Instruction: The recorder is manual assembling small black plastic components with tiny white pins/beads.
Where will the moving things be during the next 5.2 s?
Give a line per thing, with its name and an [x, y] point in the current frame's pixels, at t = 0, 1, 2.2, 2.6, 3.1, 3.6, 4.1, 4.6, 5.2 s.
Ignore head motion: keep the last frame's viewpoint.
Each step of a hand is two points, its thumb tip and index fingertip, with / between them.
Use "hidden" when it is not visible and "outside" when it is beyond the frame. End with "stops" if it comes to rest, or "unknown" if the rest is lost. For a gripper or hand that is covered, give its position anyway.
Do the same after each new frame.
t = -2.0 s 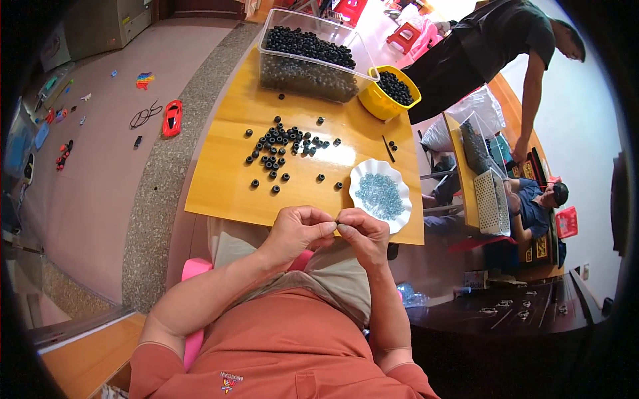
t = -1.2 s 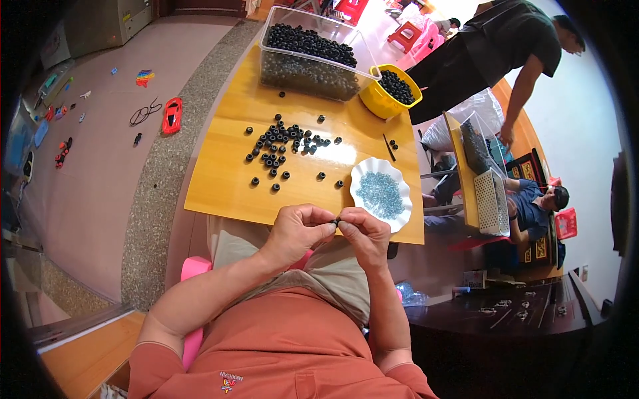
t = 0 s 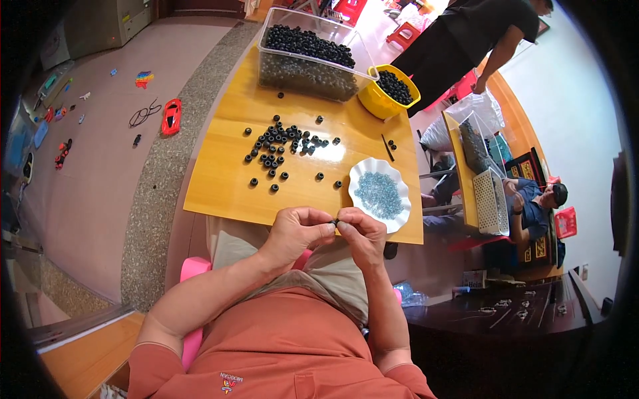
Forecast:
right hand: [340, 224]/[339, 218] [332, 230]/[333, 219] [328, 225]/[341, 214] [327, 225]/[340, 213] [327, 227]/[338, 215] [327, 226]/[332, 217] [326, 227]/[334, 217] [327, 229]/[334, 218] [332, 215]/[339, 203]

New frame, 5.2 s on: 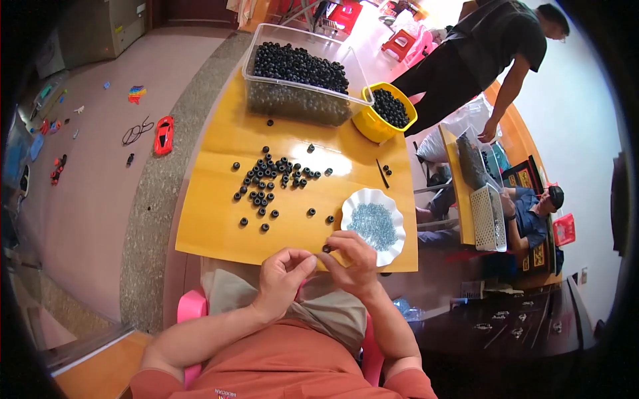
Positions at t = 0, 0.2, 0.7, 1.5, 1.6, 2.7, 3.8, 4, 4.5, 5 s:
black plastic component: [326, 248] [362, 209] hidden hidden hidden hidden hidden hidden hidden hidden
black plastic component: [329, 219] [329, 219] [329, 219] [329, 219] [329, 219] [328, 225] [331, 266] stops
left hand: [311, 258]/[313, 259] [313, 266]/[314, 262] [311, 266]/[312, 263] [315, 270]/[317, 268] [316, 270]/[317, 268] [308, 254]/[311, 251] [321, 263]/[327, 261] stops
right hand: [324, 253]/[331, 242] [358, 215]/[367, 203] [412, 117]/[420, 108] [349, 202]/[350, 191] [348, 198]/[350, 188] [324, 229]/[329, 219] [325, 275]/[333, 266] [327, 275]/[333, 266] [330, 271]/[333, 263] [328, 276]/[332, 264]

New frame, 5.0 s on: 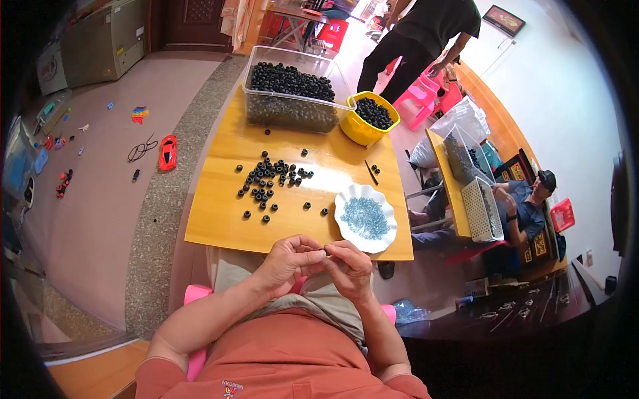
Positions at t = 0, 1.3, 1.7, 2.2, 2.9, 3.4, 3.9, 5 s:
right hand: [325, 260]/[327, 246] [325, 257]/[328, 249] [322, 260]/[328, 249] [321, 260]/[327, 250] [361, 234]/[361, 226] [359, 227]/[358, 227] [362, 228]/[359, 227] [363, 216]/[360, 208]

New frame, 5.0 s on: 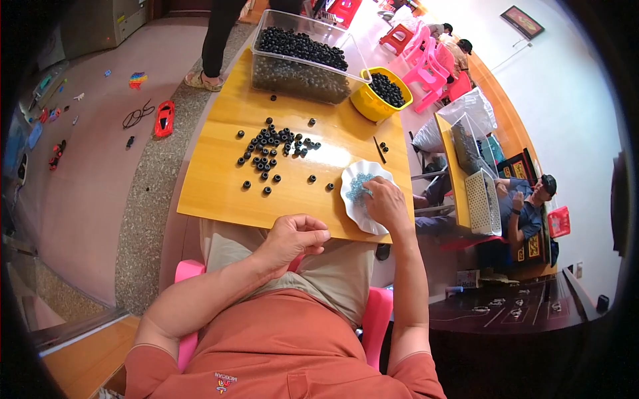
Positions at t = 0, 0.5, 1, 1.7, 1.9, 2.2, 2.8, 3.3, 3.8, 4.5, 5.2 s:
right hand: [369, 195]/[367, 186] [366, 194]/[366, 190] [370, 190]/[368, 188] [374, 195]/[375, 190] [356, 208]/[359, 206] [345, 219]/[347, 216] [342, 220]/[342, 221] [334, 223]/[336, 220] [331, 224]/[333, 222] stops

